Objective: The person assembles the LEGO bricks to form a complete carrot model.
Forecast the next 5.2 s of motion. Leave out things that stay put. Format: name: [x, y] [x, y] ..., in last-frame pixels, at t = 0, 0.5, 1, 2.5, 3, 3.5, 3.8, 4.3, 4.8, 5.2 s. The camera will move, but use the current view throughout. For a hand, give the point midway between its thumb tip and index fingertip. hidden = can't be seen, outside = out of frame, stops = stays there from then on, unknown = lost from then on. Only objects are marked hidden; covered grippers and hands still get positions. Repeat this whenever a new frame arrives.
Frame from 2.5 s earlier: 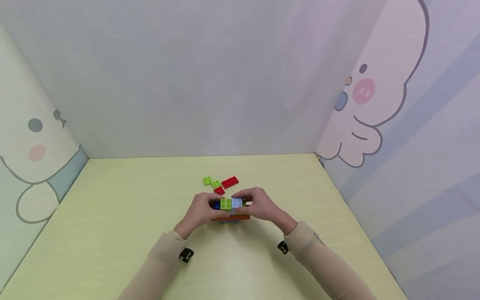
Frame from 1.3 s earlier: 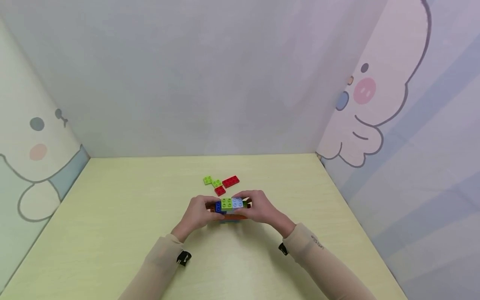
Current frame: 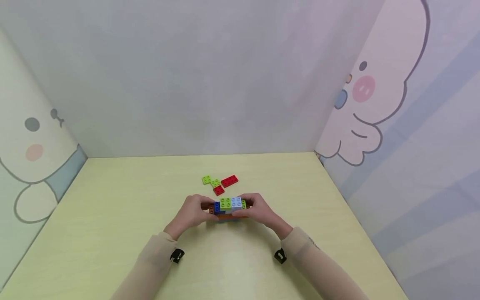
red square brick: [218, 190] [218, 190] [219, 189] [216, 198] [218, 200] stops
left hand: [216, 214] [206, 197] [219, 194] [220, 203] [221, 205] [223, 205] stops

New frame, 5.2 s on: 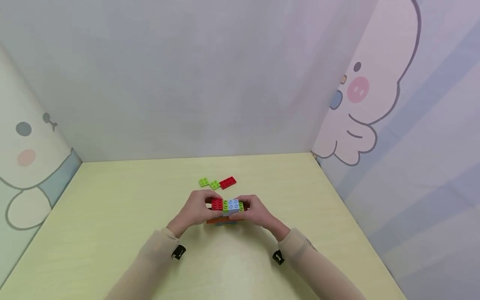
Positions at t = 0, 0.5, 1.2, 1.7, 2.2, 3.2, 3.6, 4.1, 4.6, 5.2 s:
red square brick: [232, 180] [232, 180] [232, 180] [232, 180] [231, 182] [241, 191] [239, 200] stops
right hand: [229, 213] [232, 215] [250, 200] [234, 186] [231, 186] [238, 195] [236, 205] stops

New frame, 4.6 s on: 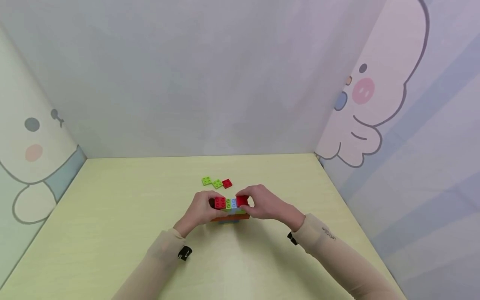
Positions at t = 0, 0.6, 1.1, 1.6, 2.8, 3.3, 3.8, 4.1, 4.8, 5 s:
right hand: [237, 206] [237, 206] [237, 207] [236, 207] [236, 189] [230, 186] [225, 190] [227, 191] [232, 187] [232, 189]

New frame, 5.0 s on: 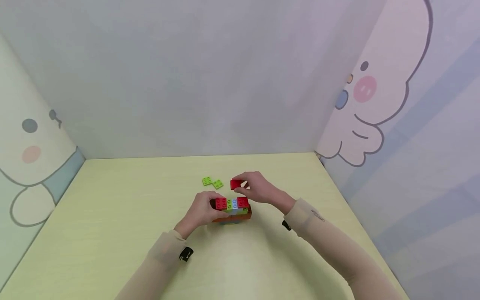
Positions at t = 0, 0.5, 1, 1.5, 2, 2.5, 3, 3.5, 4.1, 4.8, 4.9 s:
red square brick: [235, 184] [232, 197] [231, 202] stops
right hand: [233, 189] [229, 203] [229, 208] [229, 209] [229, 209] [229, 209] [229, 210] [229, 211] [228, 211] [228, 190] [227, 190]

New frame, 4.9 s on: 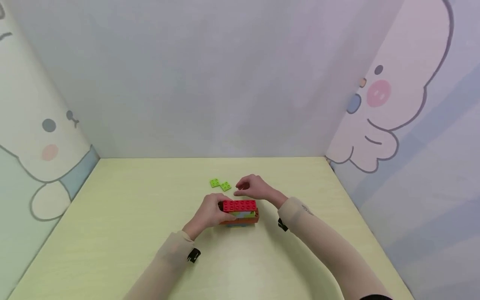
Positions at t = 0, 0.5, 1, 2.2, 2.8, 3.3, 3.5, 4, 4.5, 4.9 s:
lime green square brick: [225, 187] [225, 187] [229, 189] [257, 195] [256, 203] stops
right hand: [235, 193] [227, 190] [228, 192] [254, 199] [252, 207] [252, 208] [251, 208] [251, 208] [248, 209] [244, 211]

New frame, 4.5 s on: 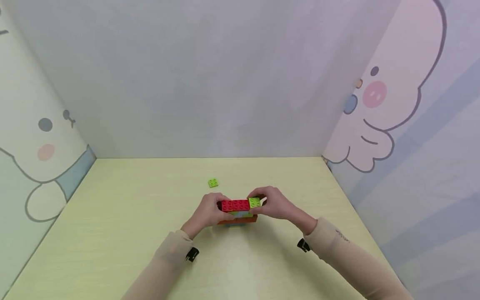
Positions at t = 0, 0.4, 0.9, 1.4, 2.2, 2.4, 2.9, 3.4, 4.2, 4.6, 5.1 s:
lime green square brick: [212, 182] [212, 182] [212, 182] [212, 182] [212, 182] [212, 182] [214, 181] [214, 184] [219, 185] [220, 194] [221, 202]
left hand: [234, 214] [234, 214] [234, 215] [232, 215] [211, 190] [211, 187] [213, 183] [213, 187] [220, 189] [220, 199] [223, 206]

